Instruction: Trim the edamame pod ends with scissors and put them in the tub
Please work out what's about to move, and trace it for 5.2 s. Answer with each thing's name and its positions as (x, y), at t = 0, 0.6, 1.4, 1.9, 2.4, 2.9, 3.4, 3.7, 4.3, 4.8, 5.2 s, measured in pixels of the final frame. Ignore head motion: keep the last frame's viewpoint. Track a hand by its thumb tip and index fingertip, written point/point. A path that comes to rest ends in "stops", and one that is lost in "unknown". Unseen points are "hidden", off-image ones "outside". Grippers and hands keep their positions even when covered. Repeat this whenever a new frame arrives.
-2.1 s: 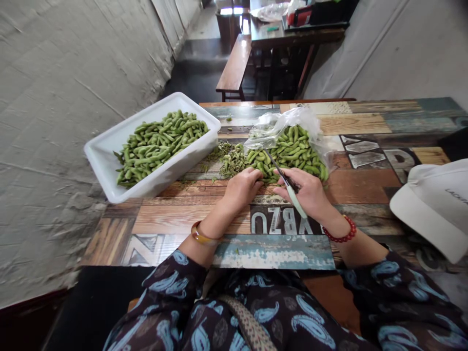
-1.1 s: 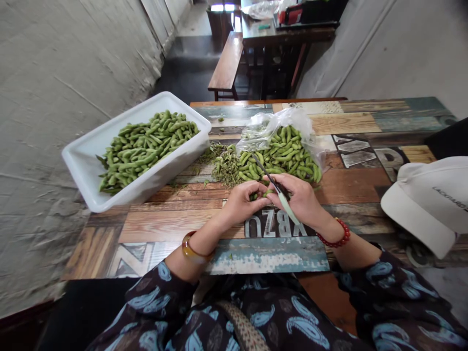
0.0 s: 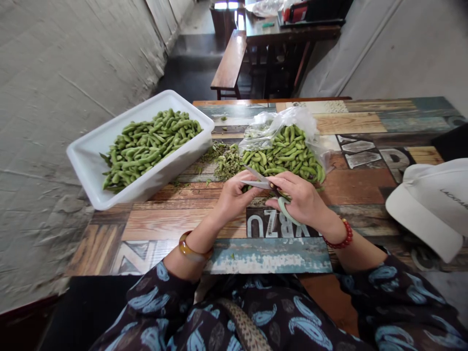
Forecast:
scissors with pale green handles: (272, 189) (273, 190) (273, 188) (273, 188) (283, 184) (281, 185) (280, 185) (274, 185) (273, 189) (272, 191) (276, 186)
green edamame pod: (247, 188) (248, 187) (248, 187) (247, 187) (230, 184) hidden hidden hidden hidden hidden hidden
left hand: (269, 187)/(269, 189) (268, 188)/(266, 189) (261, 181)/(256, 182) (261, 182)/(256, 184) (240, 166)/(235, 173) (249, 184)/(252, 178) (252, 175)/(247, 179) (258, 182)/(256, 183) (264, 188)/(261, 186) (264, 187)/(255, 186) (251, 172)/(242, 175)
right hand: (268, 202)/(264, 182) (268, 202)/(264, 184) (265, 203)/(264, 181) (266, 203)/(265, 183) (271, 191)/(271, 175) (269, 194)/(269, 177) (268, 195)/(268, 178) (267, 202)/(267, 180) (266, 204)/(263, 184) (266, 203)/(264, 185) (267, 200)/(267, 181)

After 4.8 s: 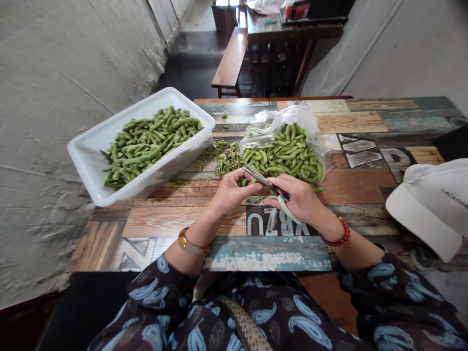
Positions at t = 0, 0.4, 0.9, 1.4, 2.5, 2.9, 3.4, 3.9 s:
green edamame pod: (246, 181) (247, 177) (254, 184) (260, 190) (247, 182) stops
left hand: (264, 185)/(255, 184) (252, 170)/(243, 173) (256, 172)/(249, 180) (272, 187)/(263, 189) (259, 181)/(261, 178) stops

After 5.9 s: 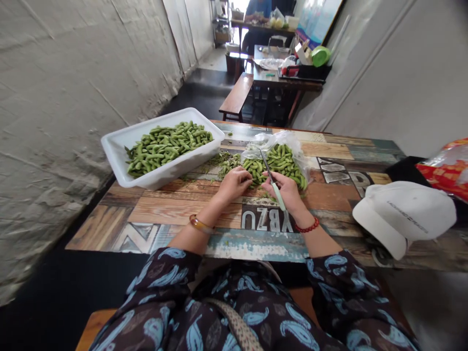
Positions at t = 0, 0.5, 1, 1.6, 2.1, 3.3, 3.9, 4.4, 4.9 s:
scissors with pale green handles: (272, 180) (271, 181) (264, 185) (264, 185) (274, 180) (263, 184) (267, 182) stops
left hand: (253, 180)/(253, 182) (249, 171)/(249, 172) (253, 175)/(253, 177) (254, 177)/(253, 179) (250, 171)/(246, 172) (253, 175)/(249, 175) (249, 172)/(249, 172) (251, 182)/(248, 185) (253, 181)/(248, 181)
right hand: (262, 184)/(262, 175) (260, 189)/(261, 174) (258, 196)/(257, 178) (259, 194)/(258, 180) (262, 187)/(263, 173) (257, 195)/(256, 177) (260, 191)/(261, 176) (261, 188)/(263, 174) (261, 187)/(264, 173)

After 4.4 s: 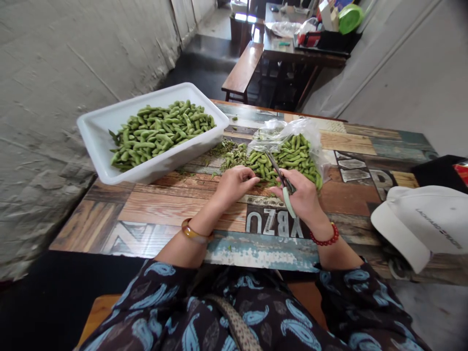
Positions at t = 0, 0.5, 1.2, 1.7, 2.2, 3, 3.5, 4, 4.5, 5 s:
scissors with pale green handles: (282, 180) (281, 179) (273, 186) (274, 185) (277, 181) (275, 187) (287, 174) (292, 170) (292, 174) (289, 179)
green edamame pod: (257, 181) (250, 177) (250, 176) (249, 177) (247, 172) (245, 173) (242, 179) hidden hidden hidden
left hand: (258, 179)/(255, 183) (261, 180)/(256, 179) (268, 178)/(262, 177) (268, 180)/(265, 180) (260, 170)/(252, 169) (257, 169)/(252, 167) (256, 161)/(252, 169) (291, 279)/(295, 293) (246, 171)/(248, 173) (261, 180)/(259, 180)
right hand: (271, 188)/(274, 172) (271, 188)/(275, 170) (266, 197)/(266, 175) (265, 197)/(265, 176) (266, 192)/(271, 174) (265, 195)/(267, 177) (272, 186)/(276, 170) (278, 182)/(281, 167) stops

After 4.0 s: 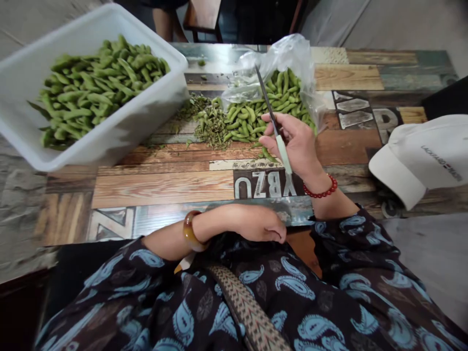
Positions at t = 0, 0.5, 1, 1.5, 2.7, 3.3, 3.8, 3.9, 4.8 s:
scissors with pale green handles: (273, 121) (274, 126) (271, 134) (259, 143) (260, 142) (253, 146) (254, 146) (253, 145) (258, 143)
green edamame pod: hidden hidden (233, 138) (226, 135) (215, 134) (216, 135) (218, 137) (218, 137) hidden
left hand: (281, 237)/(286, 249) (217, 132)/(221, 135) (239, 141)/(238, 142) (236, 134)/(233, 133) (227, 126)/(221, 130) (234, 133)/(231, 132) (239, 139)/(236, 138) (239, 139)/(236, 138) (232, 145)/(234, 147)
right hand: (257, 139)/(260, 120) (258, 140)/(261, 119) (256, 142)/(258, 123) (247, 158)/(248, 133) (247, 156)/(247, 134) (247, 161)/(243, 137) (245, 162)/(243, 138) (246, 161)/(243, 139) (246, 156)/(247, 135)

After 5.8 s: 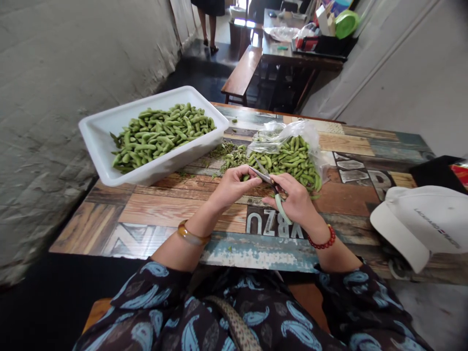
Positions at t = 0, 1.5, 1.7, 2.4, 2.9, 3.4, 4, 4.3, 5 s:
scissors with pale green handles: (273, 185) (272, 186) (272, 187) (273, 187) (272, 186) (273, 187) (287, 181) (280, 183) (279, 185)
green edamame pod: (248, 177) (247, 176) (247, 176) (248, 178) (248, 178) (248, 178) (234, 174) hidden hidden
left hand: (264, 181)/(261, 182) (261, 176)/(257, 175) (263, 178)/(261, 177) (264, 179)/(260, 180) (262, 179)/(259, 180) (262, 179)/(260, 180) (244, 160)/(241, 166) (251, 174)/(251, 177) (258, 175)/(250, 173)
right hand: (263, 200)/(265, 179) (264, 199)/(266, 178) (265, 199)/(265, 178) (264, 199)/(265, 180) (264, 199)/(265, 180) (265, 199)/(265, 180) (273, 186)/(276, 170) (268, 191)/(271, 174) (268, 191)/(270, 174)

